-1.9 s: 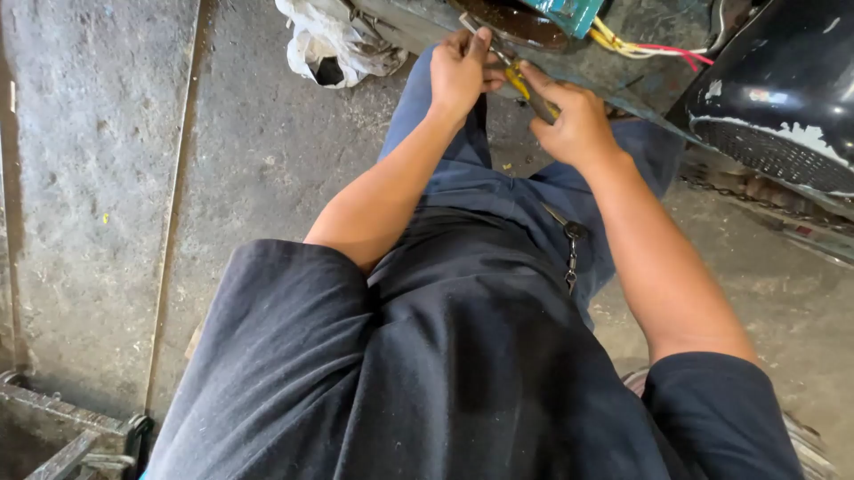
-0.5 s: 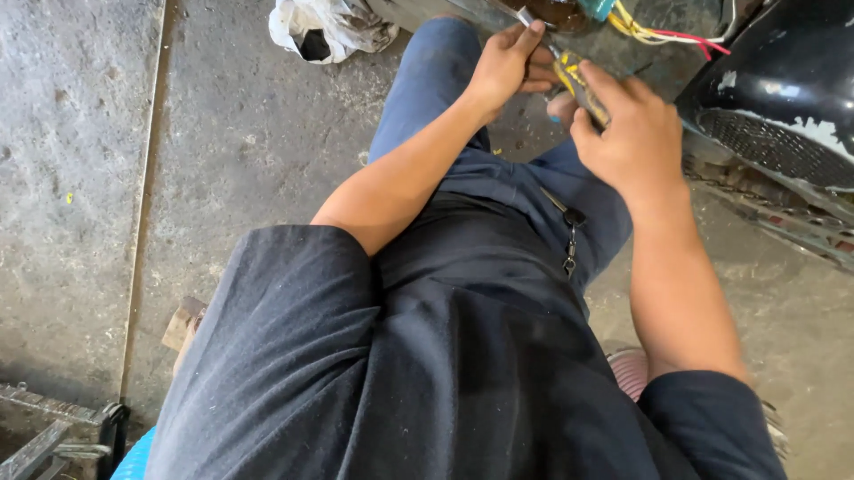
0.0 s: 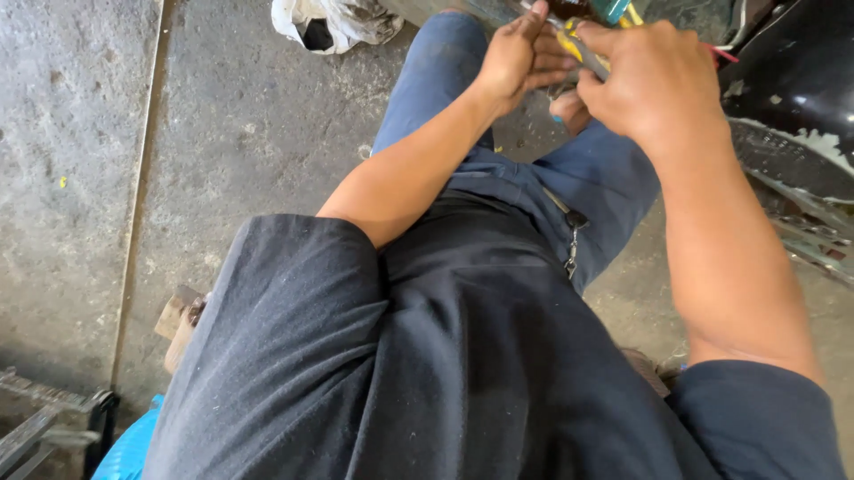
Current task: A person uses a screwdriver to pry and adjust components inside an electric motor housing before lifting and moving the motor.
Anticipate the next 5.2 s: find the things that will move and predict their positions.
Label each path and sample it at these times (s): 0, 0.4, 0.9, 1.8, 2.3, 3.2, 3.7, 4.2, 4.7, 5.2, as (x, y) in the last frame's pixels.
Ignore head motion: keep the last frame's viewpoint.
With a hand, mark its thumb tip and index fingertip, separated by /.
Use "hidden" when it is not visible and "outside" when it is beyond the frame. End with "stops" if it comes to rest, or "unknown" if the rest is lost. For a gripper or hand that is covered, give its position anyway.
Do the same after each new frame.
yellow-handled screwdriver: (566, 41) (557, 52) (567, 56) (569, 56) (573, 56) (566, 38) (562, 38) (564, 53) (567, 60) (565, 51)
left hand: (542, 19)/(556, 38) (541, 9)/(549, 37) (548, 11)/(560, 44) (545, 15)/(558, 39) (556, 16)/(568, 43) outside/(559, 26) outside/(543, 12) (544, 6)/(555, 39) (547, 23)/(557, 47) (538, 17)/(551, 39)
right hand: (583, 83)/(577, 33) (567, 89)/(562, 40) (577, 94)/(574, 41) (584, 96)/(574, 41) (587, 96)/(581, 39) (577, 74)/(575, 19) (572, 72)/(569, 21) (577, 88)/(570, 40) (581, 98)/(572, 50) (586, 88)/(568, 38)

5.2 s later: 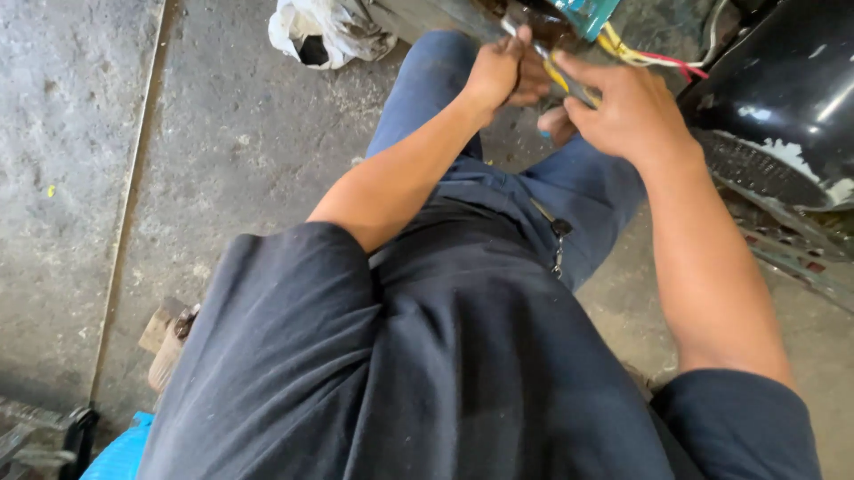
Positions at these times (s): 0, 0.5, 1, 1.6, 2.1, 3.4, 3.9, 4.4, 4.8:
yellow-handled screwdriver: (552, 68) (544, 63) (550, 69) (553, 62) (548, 64) (543, 59) (553, 70) (541, 54) (536, 62)
left hand: (527, 36)/(539, 57) (518, 21)/(529, 53) (525, 31)/(537, 60) (529, 28)/(542, 55) (522, 35)/(537, 56) (518, 14)/(516, 49) (531, 28)/(543, 61) (518, 13)/(522, 49) (518, 19)/(527, 47)
right hand: (571, 103)/(555, 56) (561, 93)/(545, 47) (569, 101)/(553, 55) (578, 98)/(555, 49) (572, 95)/(551, 53) (556, 89)/(542, 43) (567, 103)/(557, 56) (554, 88)/(545, 43) (550, 97)/(541, 49)

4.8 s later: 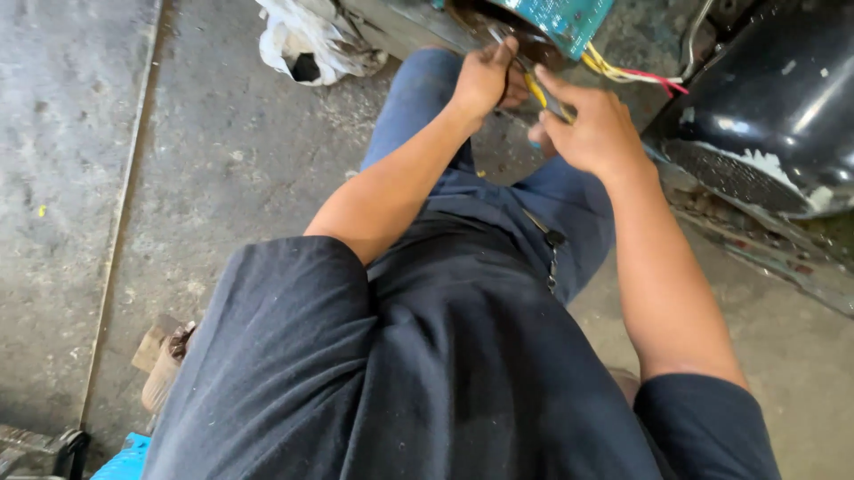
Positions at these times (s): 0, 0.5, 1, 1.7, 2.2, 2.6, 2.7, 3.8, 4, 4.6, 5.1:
yellow-handled screwdriver: (531, 81) (527, 74) (535, 79) (537, 87) (528, 77) (543, 101) (528, 85) (529, 83) (524, 83) (528, 82) (534, 90)
left hand: (513, 40)/(522, 66) (505, 31)/(507, 66) (513, 38)/(523, 67) (519, 45)/(524, 72) (507, 31)/(510, 61) (523, 63)/(533, 81) (508, 54)/(520, 75) (505, 46)/(511, 71) (502, 47)/(508, 76) (505, 46)/(515, 63) (511, 51)/(521, 75)
right hand: (545, 115)/(535, 69) (538, 107)/(532, 61) (549, 114)/(539, 68) (549, 119)/(547, 74) (540, 110)/(535, 65) (555, 130)/(547, 88) (540, 118)/(534, 72) (543, 116)/(535, 71) (535, 117)/(531, 71) (538, 115)/(534, 69) (546, 123)/(541, 77)

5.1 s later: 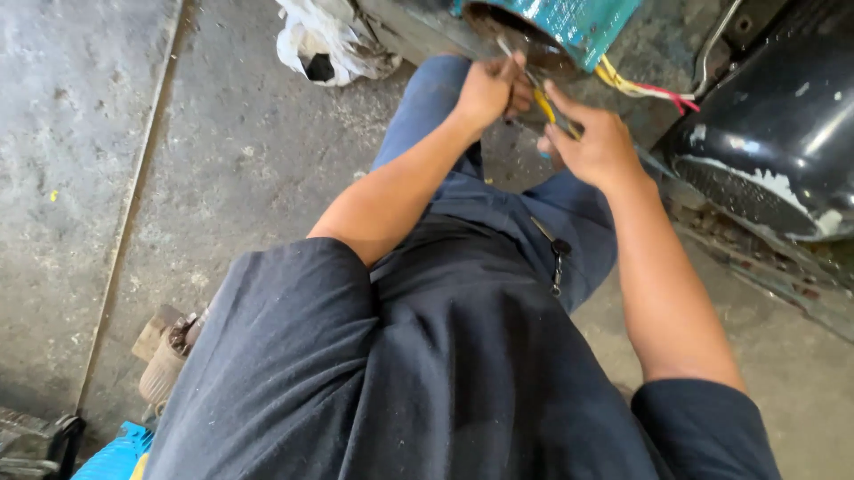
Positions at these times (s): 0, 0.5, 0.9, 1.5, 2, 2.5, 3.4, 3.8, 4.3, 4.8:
yellow-handled screwdriver: (539, 96) (530, 85) (530, 94) (533, 96) (524, 84) (526, 89) (526, 91) (515, 78) stops
left hand: (518, 57)/(527, 82) (514, 41)/(517, 70) (518, 50)/(524, 80) (520, 51)/(524, 83) (507, 38)/(506, 68) (509, 46)/(515, 70) (508, 51)/(513, 72) (496, 34)/(500, 66) (504, 36)/(504, 68) (505, 31)/(507, 58)
right hand: (550, 129)/(547, 84) (538, 118)/(536, 72) (539, 130)/(539, 82) (542, 133)/(541, 87) (530, 118)/(533, 70) (535, 124)/(537, 78) (535, 122)/(535, 80) (520, 109)/(523, 62) stops

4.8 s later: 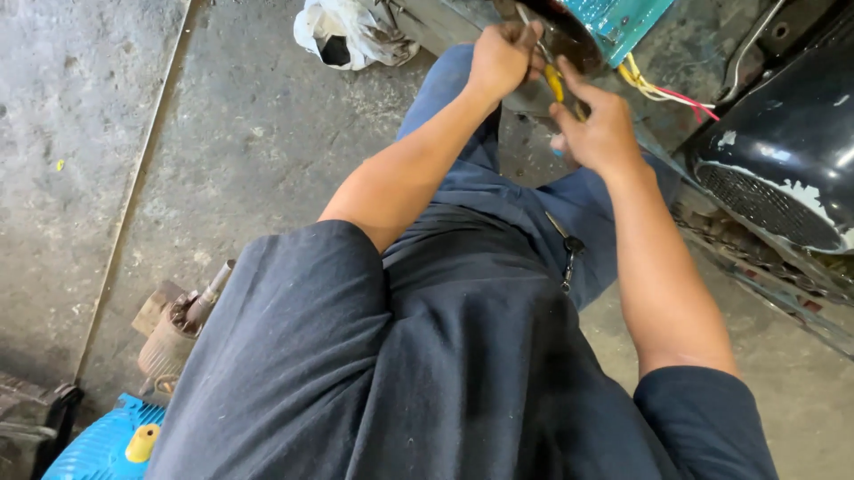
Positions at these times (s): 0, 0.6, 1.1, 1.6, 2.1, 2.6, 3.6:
yellow-handled screwdriver: (551, 73) (542, 67) (550, 74) (532, 60) (533, 62) (532, 78) (527, 77)
left hand: (537, 23)/(537, 51) (529, 17)/(506, 52) (540, 22)/(529, 53) (522, 10)/(502, 43) (517, 12)/(502, 42) (521, 31)/(506, 64) (516, 30)/(506, 63)
right hand: (552, 107)/(559, 58) (540, 100)/(554, 51) (552, 108)/(561, 62) (528, 91)/(543, 50) (533, 94)/(548, 50) (532, 108)/(544, 67) (525, 106)/(538, 63)

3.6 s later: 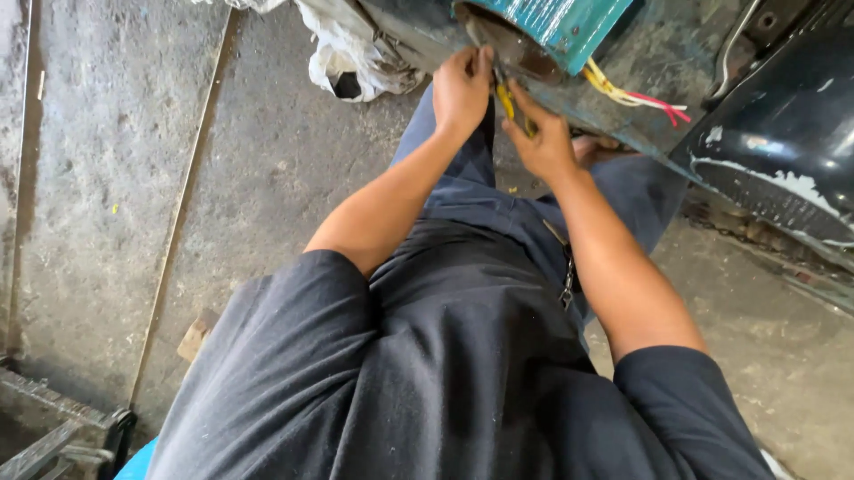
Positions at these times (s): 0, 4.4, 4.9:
yellow-handled screwdriver: (503, 92) (509, 90) (543, 168)
right hand: (505, 119)/(512, 78) (510, 114)/(519, 74) (541, 199)/(561, 160)

